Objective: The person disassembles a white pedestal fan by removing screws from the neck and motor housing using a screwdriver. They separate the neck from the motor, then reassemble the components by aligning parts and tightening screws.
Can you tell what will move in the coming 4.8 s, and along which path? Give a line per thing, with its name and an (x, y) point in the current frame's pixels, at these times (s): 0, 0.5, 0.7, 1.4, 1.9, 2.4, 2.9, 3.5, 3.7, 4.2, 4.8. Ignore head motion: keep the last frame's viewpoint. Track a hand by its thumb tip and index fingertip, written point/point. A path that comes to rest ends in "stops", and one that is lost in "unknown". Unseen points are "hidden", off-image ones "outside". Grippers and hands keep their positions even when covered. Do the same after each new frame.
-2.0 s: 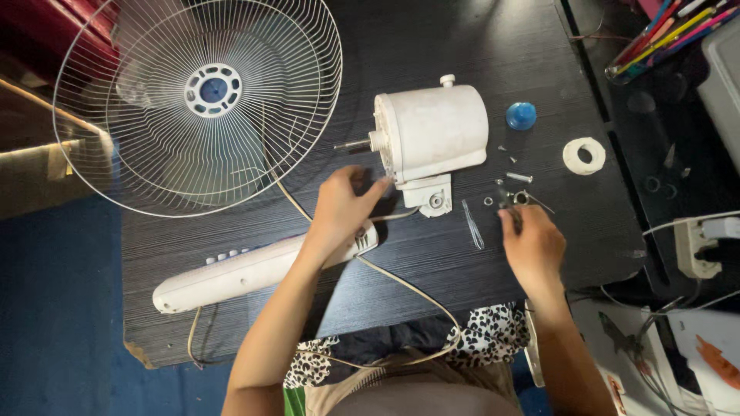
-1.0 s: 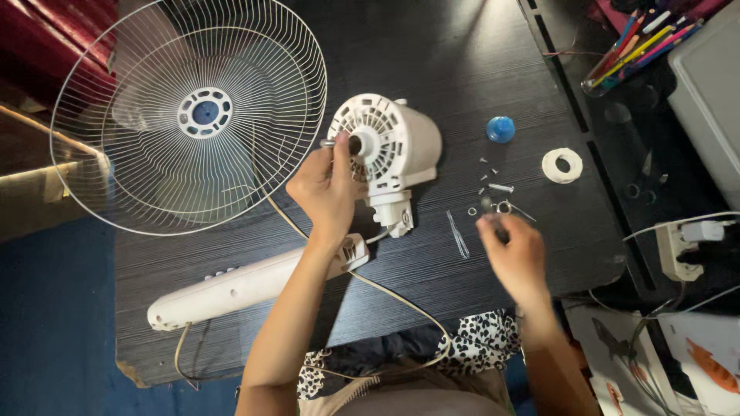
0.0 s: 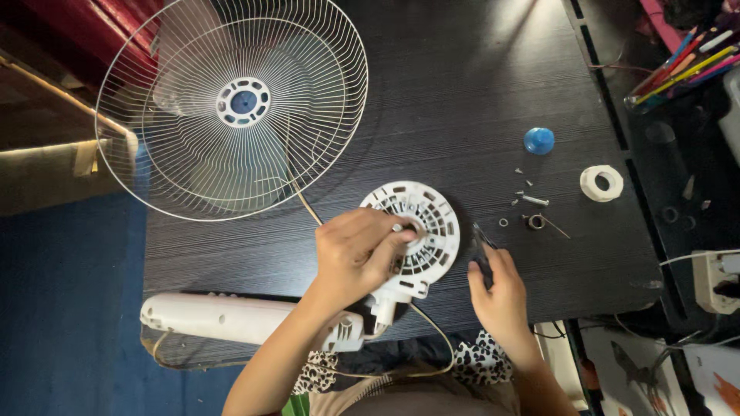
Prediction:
white fan motor housing: (409, 235) (418, 246) (418, 243) (416, 239) (404, 236) (414, 241) (427, 242) stops
black-handled screwdriver: (482, 257) (452, 206) (449, 200) hidden hidden hidden (434, 189) stops
beige power cord: (430, 324) (327, 232) stops
left hand: (410, 232)/(407, 223) (423, 248)/(418, 233) (426, 239)/(421, 230) (371, 287)/(375, 294) (390, 288)/(406, 298) (393, 308)/(370, 317) (389, 265)/(377, 238) (388, 258)/(374, 234) (385, 264)/(374, 246) (409, 289)/(372, 238) (406, 290)/(376, 240)
right hand: (471, 264)/(477, 244) (450, 246)/(459, 217) (451, 245)/(460, 215) (472, 230)/(464, 206) (412, 236)/(396, 226) (423, 238)/(425, 233) (434, 256)/(436, 249) (429, 256)/(432, 248) (427, 258)/(430, 249) (431, 252)/(433, 248) (434, 268)/(435, 257)

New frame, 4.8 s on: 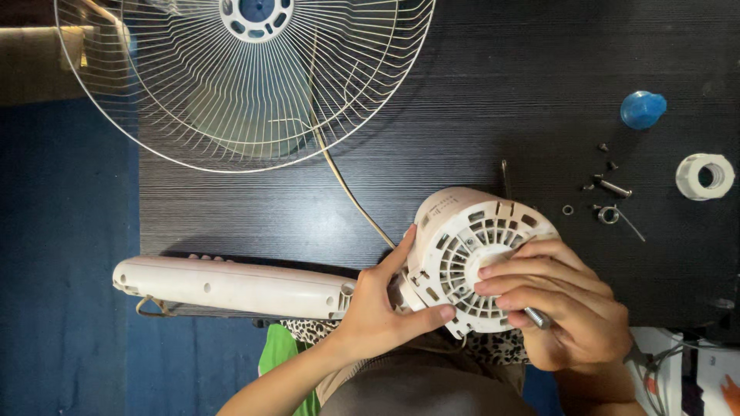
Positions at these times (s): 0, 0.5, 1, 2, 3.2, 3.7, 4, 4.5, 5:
right hand: (503, 311)/(504, 292) (501, 295)/(499, 286) (506, 304)/(503, 289) (688, 263)/(665, 235) (627, 234)/(631, 229) (496, 334)/(506, 333) (487, 322)/(492, 317) (470, 306)/(489, 285) (471, 302)/(482, 281)

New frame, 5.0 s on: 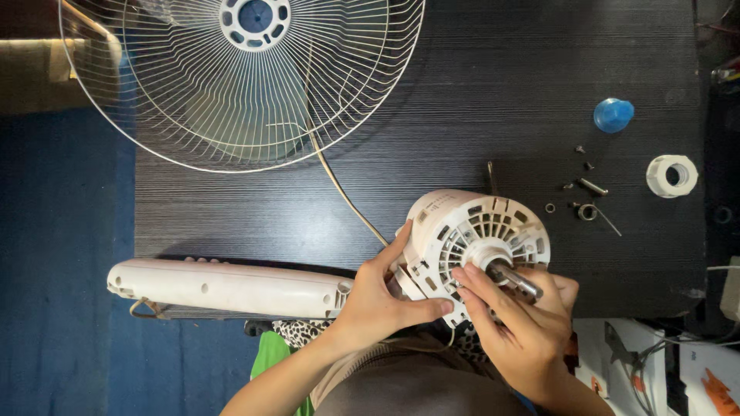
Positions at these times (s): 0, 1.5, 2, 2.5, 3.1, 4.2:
black-handled screwdriver: (491, 178) (637, 270) (550, 356) (551, 347) (552, 366) hidden
right hand: (458, 287)/(467, 264) (610, 274)/(617, 271) (599, 361)/(606, 352) (596, 365)/(616, 354) (573, 386)/(596, 352) (535, 377)/(512, 362)

